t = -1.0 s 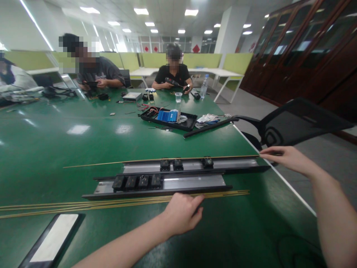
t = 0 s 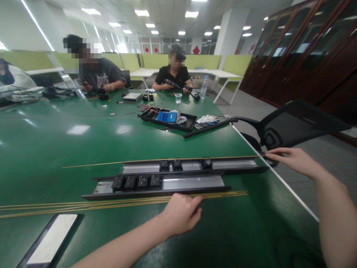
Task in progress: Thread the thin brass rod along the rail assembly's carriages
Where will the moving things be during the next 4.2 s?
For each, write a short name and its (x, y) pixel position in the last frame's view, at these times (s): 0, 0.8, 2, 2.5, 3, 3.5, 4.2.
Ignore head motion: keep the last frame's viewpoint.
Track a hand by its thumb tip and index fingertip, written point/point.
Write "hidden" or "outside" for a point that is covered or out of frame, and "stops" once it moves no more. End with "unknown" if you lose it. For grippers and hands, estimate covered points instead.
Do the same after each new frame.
right hand: (266, 155)/(267, 156) (233, 154)/(231, 154) (216, 160)/(210, 160) (214, 160)/(209, 160) (215, 160)/(209, 159) (215, 159)/(211, 160) (217, 159)/(212, 160)

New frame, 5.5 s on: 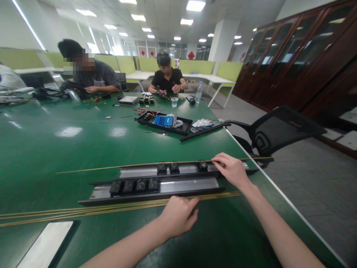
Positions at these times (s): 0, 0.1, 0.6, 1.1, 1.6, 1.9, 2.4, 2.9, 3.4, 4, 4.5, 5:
right hand: (215, 161)/(212, 163) (215, 161)/(212, 163) (216, 161)/(213, 163) (215, 161)/(213, 163) (216, 161)/(214, 162) (218, 161)/(216, 163) (220, 160)/(217, 162) (221, 160)/(220, 162) (225, 160)/(223, 162) (227, 160)/(225, 162) (230, 160)/(229, 161) (232, 160)/(231, 161)

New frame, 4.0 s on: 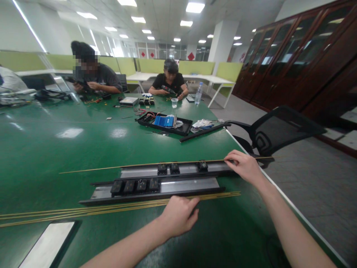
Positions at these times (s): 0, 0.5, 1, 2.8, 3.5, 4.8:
right hand: (227, 160)/(225, 162) (230, 160)/(229, 161) (232, 160)/(231, 161) (236, 159)/(240, 159) (236, 160)/(240, 159) (241, 159)/(243, 159)

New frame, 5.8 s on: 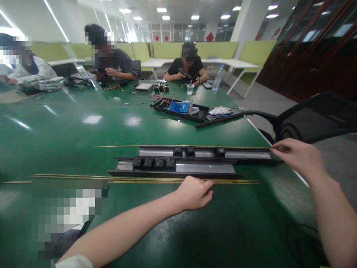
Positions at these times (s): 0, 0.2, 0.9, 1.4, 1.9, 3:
right hand: (272, 149)/(273, 148) (274, 150)/(276, 148) (282, 149)/(286, 149) (285, 149)/(289, 148) (291, 149)/(295, 148) unknown

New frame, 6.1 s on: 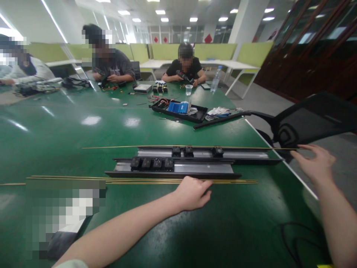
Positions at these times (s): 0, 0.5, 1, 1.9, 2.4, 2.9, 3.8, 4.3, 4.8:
right hand: (292, 148)/(297, 148) (291, 148)/(296, 147) (291, 141)/(292, 136) (224, 146)/(223, 148) (223, 146)/(221, 147) (223, 147)/(219, 148) (223, 146)/(218, 148) (223, 147)/(218, 148) (225, 146)/(224, 148)

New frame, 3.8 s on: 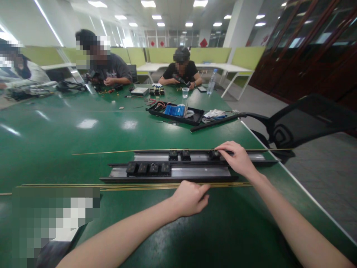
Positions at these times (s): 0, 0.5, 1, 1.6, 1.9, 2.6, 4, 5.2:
right hand: (220, 149)/(215, 151) (220, 150)/(215, 151) (222, 149)/(221, 151) (224, 149)/(223, 151) (221, 150)/(215, 151) (221, 150)/(215, 151) (227, 150)/(225, 151) (241, 150)/(240, 150)

